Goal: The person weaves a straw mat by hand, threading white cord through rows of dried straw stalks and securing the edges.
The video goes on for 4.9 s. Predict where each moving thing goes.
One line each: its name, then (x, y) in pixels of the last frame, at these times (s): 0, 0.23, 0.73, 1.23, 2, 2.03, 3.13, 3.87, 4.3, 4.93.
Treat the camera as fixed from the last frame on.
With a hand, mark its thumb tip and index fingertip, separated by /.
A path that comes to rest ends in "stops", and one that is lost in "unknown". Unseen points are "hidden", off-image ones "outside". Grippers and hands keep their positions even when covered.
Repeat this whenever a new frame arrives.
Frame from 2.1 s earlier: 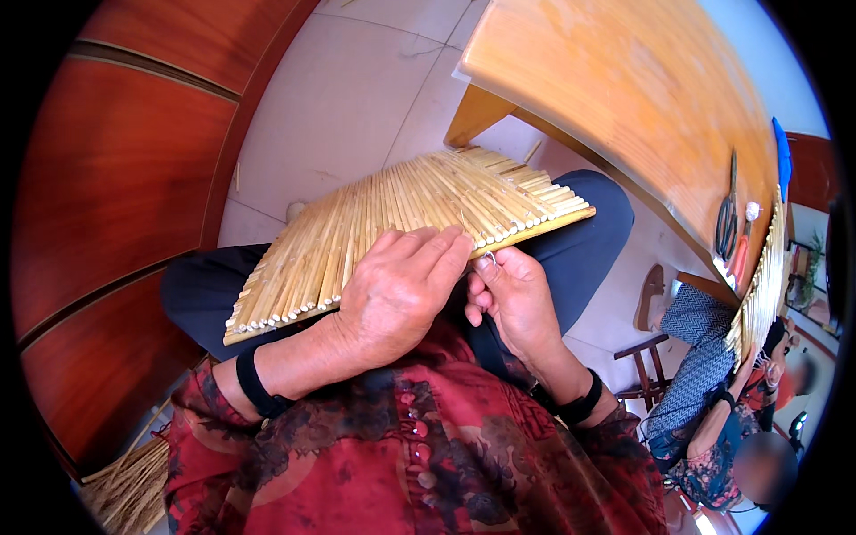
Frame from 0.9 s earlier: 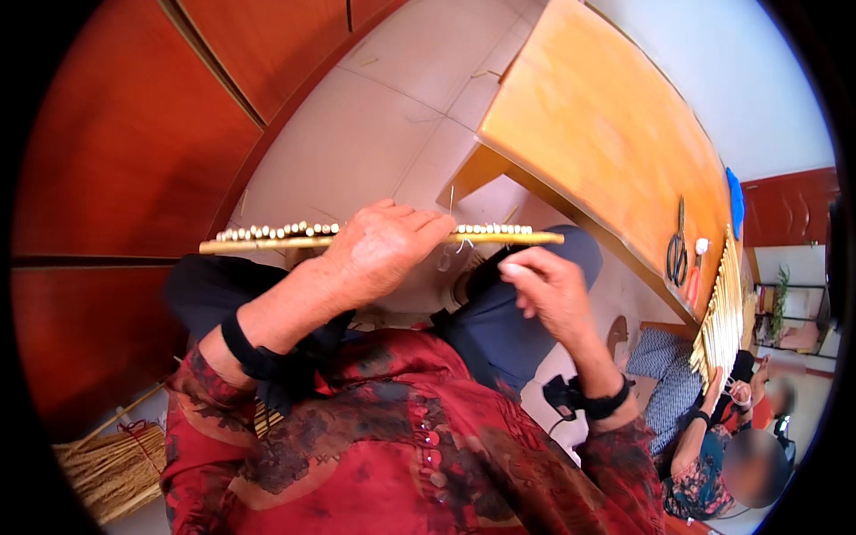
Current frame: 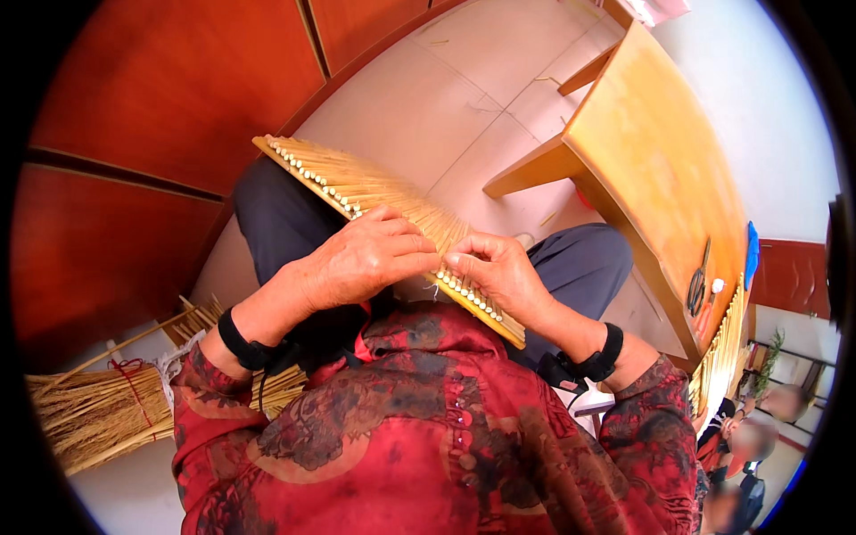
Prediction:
woven straw mat: (395, 214) (391, 211) (400, 209) (399, 187) (389, 181) (385, 182) (371, 170) (381, 169) (427, 189) (414, 237)
needle with white cord: (445, 259) (440, 256) (475, 223) (497, 145) (464, 143) (464, 144) (422, 224) (423, 224) hidden hidden
left hand: (412, 273)/(434, 259) (411, 272)/(430, 258) (403, 277)/(417, 267) (407, 257)/(423, 234) (411, 263)/(419, 252) (411, 264)/(419, 252) (385, 253)/(400, 228) (380, 254)/(391, 240) (355, 248)/(370, 235) (387, 248)/(414, 238)
right hand: (448, 256)/(449, 267) (441, 256)/(443, 264) (491, 211)/(487, 219) (509, 141)/(500, 147) (468, 147)/(464, 157) (470, 150)/(465, 160) (425, 236)/(423, 230) (430, 228)/(420, 238) (398, 204)/(386, 228) (464, 211)/(446, 234)

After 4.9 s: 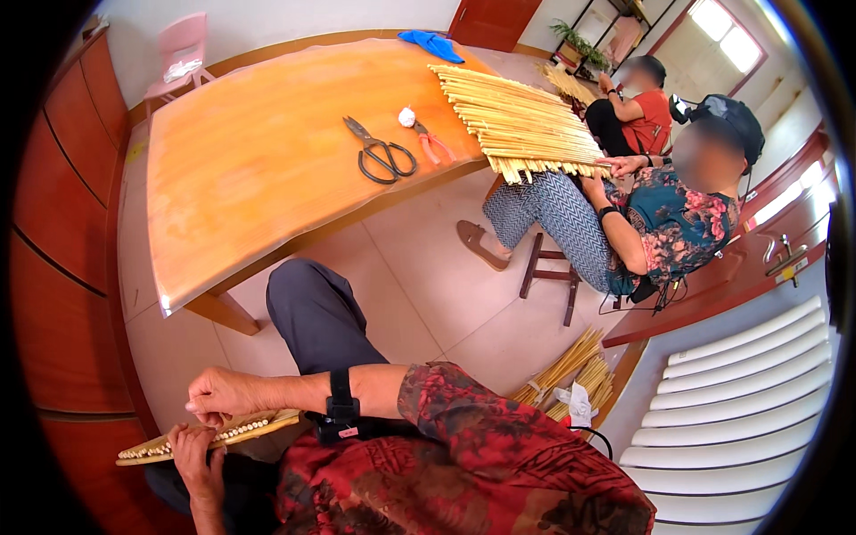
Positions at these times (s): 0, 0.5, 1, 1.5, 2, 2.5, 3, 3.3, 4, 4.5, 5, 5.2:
woven straw mat: (214, 435) (212, 436) (222, 426) (227, 421) (228, 419) (228, 421) (226, 424) (224, 429) (225, 430) (232, 435) stops
left hand: (219, 453)/(209, 439) (216, 441)/(204, 427) (216, 442)/(204, 424) (215, 440)/(204, 425) (216, 435)/(203, 424) (214, 452)/(204, 432) (219, 456)/(209, 437) (219, 457)/(210, 439) (218, 460)/(210, 441) (221, 464)/(214, 447) (224, 462)/(215, 444) (226, 454)/(215, 440)
right hand: (189, 409)/(207, 422) (201, 418)/(215, 426) (209, 396)/(217, 399) (244, 356)/(247, 350) (253, 355)/(256, 345) (256, 358)/(257, 350) (251, 357)/(252, 350) (248, 358)/(249, 351) (249, 362)/(251, 354) (255, 361)/(258, 353) stops

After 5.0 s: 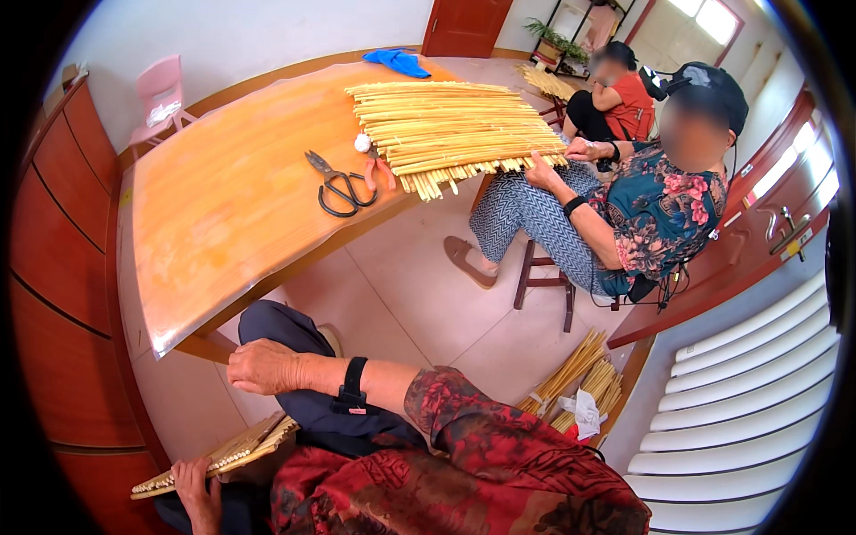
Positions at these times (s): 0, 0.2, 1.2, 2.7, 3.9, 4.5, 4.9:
woven straw mat: (225, 455) (224, 454) (224, 455) (230, 446) (211, 442) (214, 443) (220, 451)
left hand: (214, 478)/(204, 462) (214, 470)/(204, 458) (215, 472)/(205, 458) (204, 470)/(199, 459) (203, 453)/(198, 455) (217, 466)/(202, 457) (218, 477)/(208, 461)
right hand: (238, 390)/(240, 382) (238, 389)/(241, 382) (240, 392)/(243, 385) (525, 154)/(522, 147) (544, 173)/(545, 165) (526, 158)/(527, 153) (292, 356)/(279, 351)

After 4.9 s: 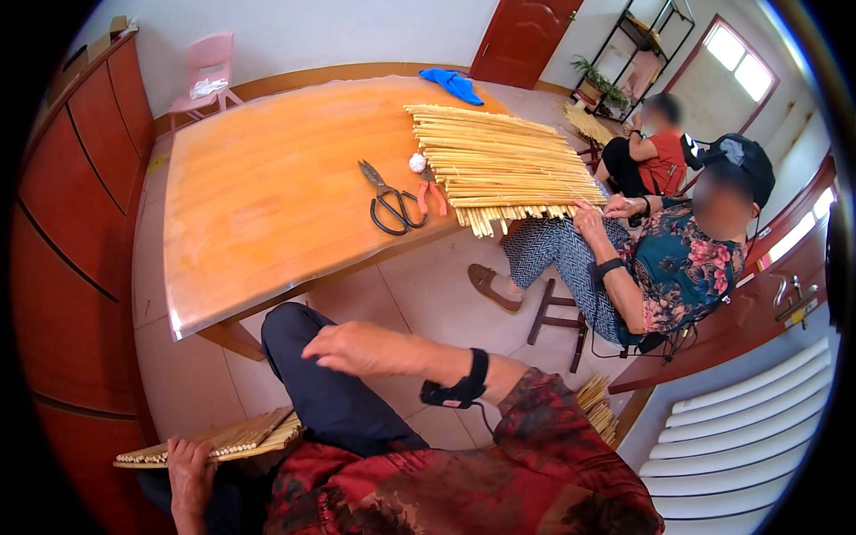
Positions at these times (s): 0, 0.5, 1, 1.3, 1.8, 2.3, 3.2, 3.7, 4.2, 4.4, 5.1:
woven straw mat: (221, 441) (206, 436) (200, 437) (194, 427) (203, 422) (207, 431) (195, 432) (186, 431) stops
needle with white cord: hidden hidden hidden hidden (200, 448) (220, 410) (198, 393) (222, 449) stops
right hand: (323, 362)/(309, 355) (241, 410)/(227, 400) (239, 435)/(219, 430) (230, 443)/(228, 440) (204, 442)/(206, 446) (226, 398)/(227, 395) (179, 374)/(180, 379) (224, 445)/(217, 444) (222, 444)/(218, 448) stops

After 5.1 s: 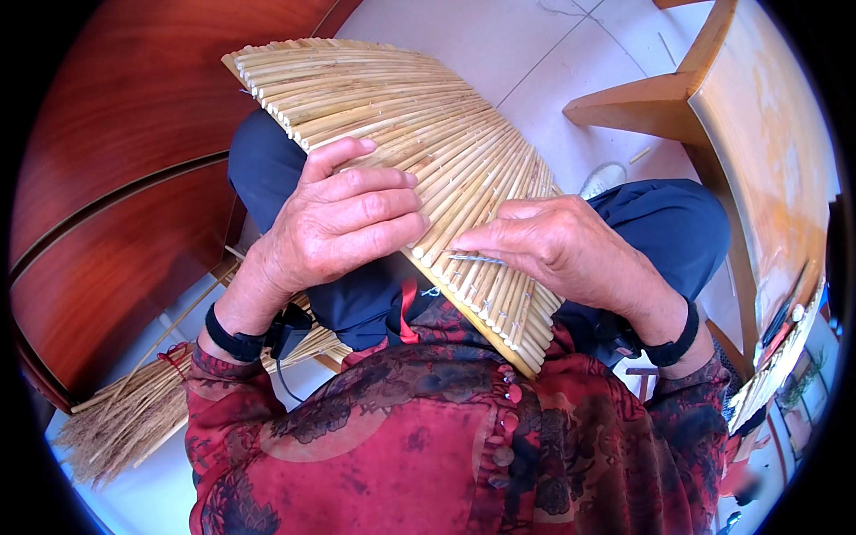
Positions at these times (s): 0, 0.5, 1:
woven straw mat: (415, 150) (418, 158) (483, 139)
needle with white cord: (467, 258) (493, 220) (609, 170)
left hand: (400, 231)/(413, 220) (434, 198)/(449, 177) (528, 153)/(558, 136)
right hand: (488, 253)/(462, 247) (524, 225)/(492, 215) (614, 169)/(591, 152)

